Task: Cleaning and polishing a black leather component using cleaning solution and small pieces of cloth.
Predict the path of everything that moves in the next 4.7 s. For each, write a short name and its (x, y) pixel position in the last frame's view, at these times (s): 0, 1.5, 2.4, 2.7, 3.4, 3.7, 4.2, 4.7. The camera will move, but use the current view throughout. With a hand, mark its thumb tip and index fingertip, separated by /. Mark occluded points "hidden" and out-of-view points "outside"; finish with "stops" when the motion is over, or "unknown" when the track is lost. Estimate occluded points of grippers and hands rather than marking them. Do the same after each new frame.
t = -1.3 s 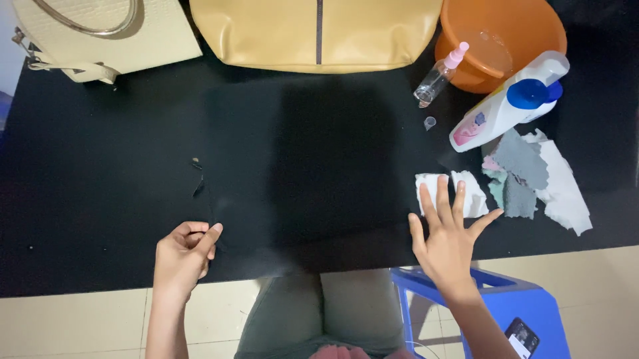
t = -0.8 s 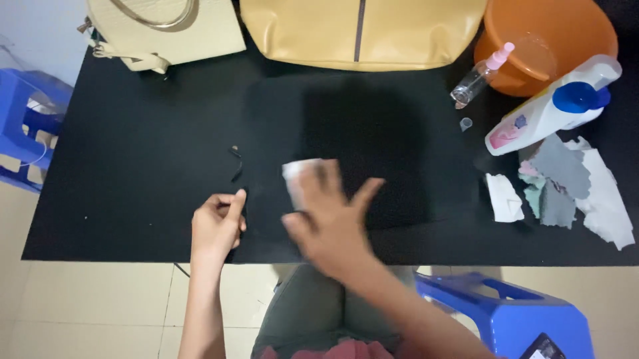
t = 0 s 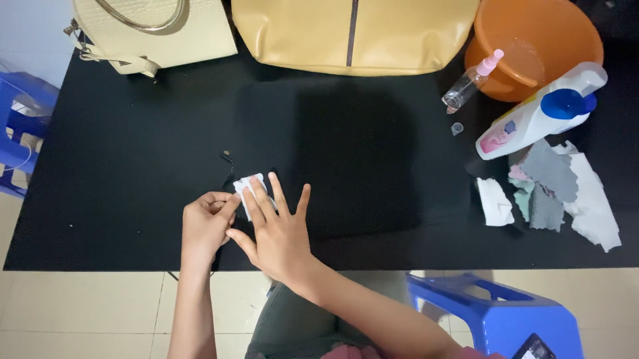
small white wiping cloth: (252, 195) (391, 167) (446, 158) (279, 198) (249, 220) (261, 218) (315, 210) (366, 205)
left hand: (236, 198)/(237, 202) (237, 197)/(236, 202) (238, 198)/(236, 201) (241, 202)/(236, 200) (242, 222)/(240, 223) stops
right hand: (227, 230)/(246, 191) (373, 191)/(385, 157) (424, 164)/(439, 150) (266, 229)/(280, 189) (222, 264)/(247, 213) (240, 257)/(262, 211) (291, 248)/(313, 202) (342, 237)/(365, 197)

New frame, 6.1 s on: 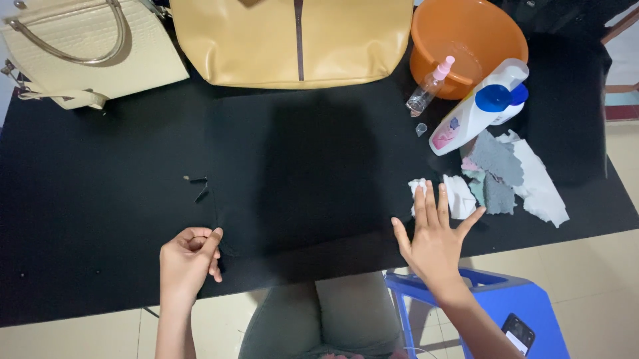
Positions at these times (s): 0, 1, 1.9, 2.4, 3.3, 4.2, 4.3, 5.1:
small white wiping cloth: (419, 195) (242, 207) (251, 195) (308, 180) (410, 165) (220, 179) (219, 180) (304, 148)
left hand: (219, 230)/(219, 239) (215, 212)/(214, 222) (213, 214)/(214, 224) (213, 214)/(215, 224) (213, 216)/(214, 225) (210, 185)/(206, 189) stops
right hand: (394, 219)/(419, 184) (215, 246)/(235, 200) (231, 221)/(247, 188) (289, 206)/(302, 173) (395, 179)/(406, 158) (210, 215)/(214, 176) (207, 217)/(212, 177) (289, 177)/(299, 142)

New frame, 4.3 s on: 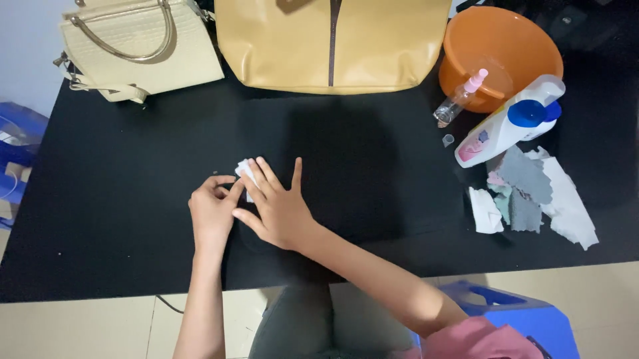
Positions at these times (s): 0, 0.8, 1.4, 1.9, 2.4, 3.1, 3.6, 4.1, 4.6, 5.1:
small white wiping cloth: (247, 177) (329, 151) (425, 139) (396, 131) (243, 149) (316, 132) (399, 121) (420, 119) (243, 122) (244, 113)
left hand: (238, 181)/(232, 183) (238, 183)/(233, 184) (238, 184)/(234, 184) (235, 180)/(228, 179) (243, 152)/(235, 154) (240, 154)/(235, 156) (240, 154)/(237, 156) (240, 155)/(237, 158) (229, 151)/(222, 159) (228, 129)/(222, 130)
right hand: (233, 212)/(240, 173) (313, 178)/(324, 144) (401, 153)/(419, 136) (369, 149)/(389, 125) (231, 177)/(240, 146) (300, 155)/(312, 126) (374, 132)/(396, 116) (389, 127)/(415, 115) (237, 144)/(237, 117) (229, 138)/(241, 109)

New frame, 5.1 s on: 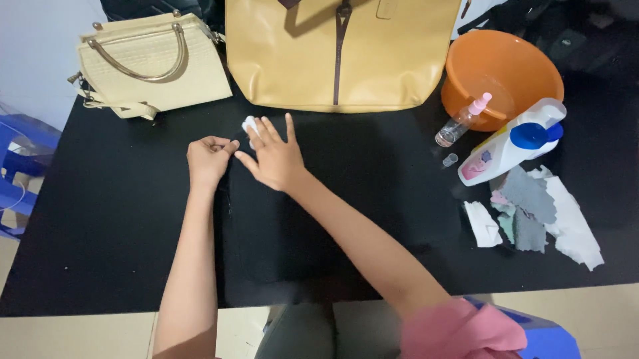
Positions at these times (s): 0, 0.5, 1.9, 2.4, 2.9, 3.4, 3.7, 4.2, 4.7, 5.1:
small white wiping cloth: (251, 130) (305, 122) (407, 118) (396, 107) (234, 149) (232, 183) (231, 208) (237, 251) (250, 285) (242, 134)
right hand: (235, 154)/(247, 125) (288, 141)/(301, 121) (379, 124)/(407, 113) (438, 100)/(388, 94) (227, 168)/(230, 142) (221, 211)/(226, 179) (222, 238)/(227, 204) (239, 280)/(231, 248) (265, 302)/(240, 280) (241, 150)/(238, 130)

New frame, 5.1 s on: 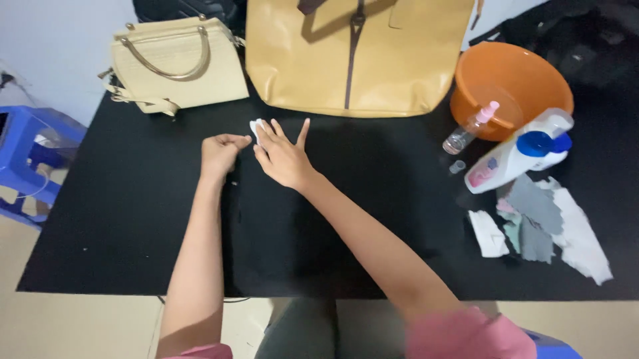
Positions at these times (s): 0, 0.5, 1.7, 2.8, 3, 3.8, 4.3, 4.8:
small white wiping cloth: (258, 131) (242, 138) (248, 205) (301, 273) (304, 268) (333, 259) (394, 251) (447, 246)
left hand: (249, 139)/(246, 139) (232, 132)/(239, 142) (250, 135)/(243, 144) (254, 153)/(242, 149) (253, 221)/(237, 218) (252, 249)/(247, 256) stops
right hand: (256, 146)/(255, 127) (244, 141)/(243, 138) (254, 215)/(254, 213) (311, 286)/(300, 275) (311, 273)/(302, 270) (336, 263)/(334, 264) (398, 256)/(394, 257) (450, 250)/(444, 248)

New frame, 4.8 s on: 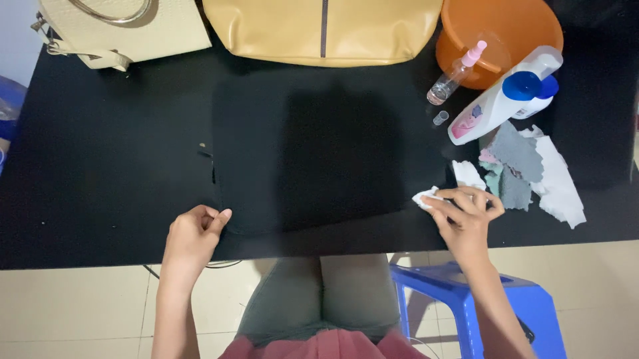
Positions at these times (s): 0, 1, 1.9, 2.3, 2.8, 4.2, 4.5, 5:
small white wiping cloth: (426, 198) (351, 186) (270, 178) (254, 180) (411, 148) (328, 137) (399, 130) (396, 111)
left hand: (225, 212)/(223, 224) (225, 217)/(225, 227) (224, 213)/(224, 224) (224, 215)/(224, 226) (227, 211)/(222, 228) (217, 175)/(213, 182) (218, 176)/(213, 182) (208, 171)/(209, 178)
right hand: (429, 202)/(423, 201) (356, 199)/(348, 192) (277, 189)/(274, 190) (259, 190)/(255, 184) (411, 155)/(407, 148) (330, 146)/(327, 146) (400, 139)/(397, 137) (396, 122)/(394, 116)

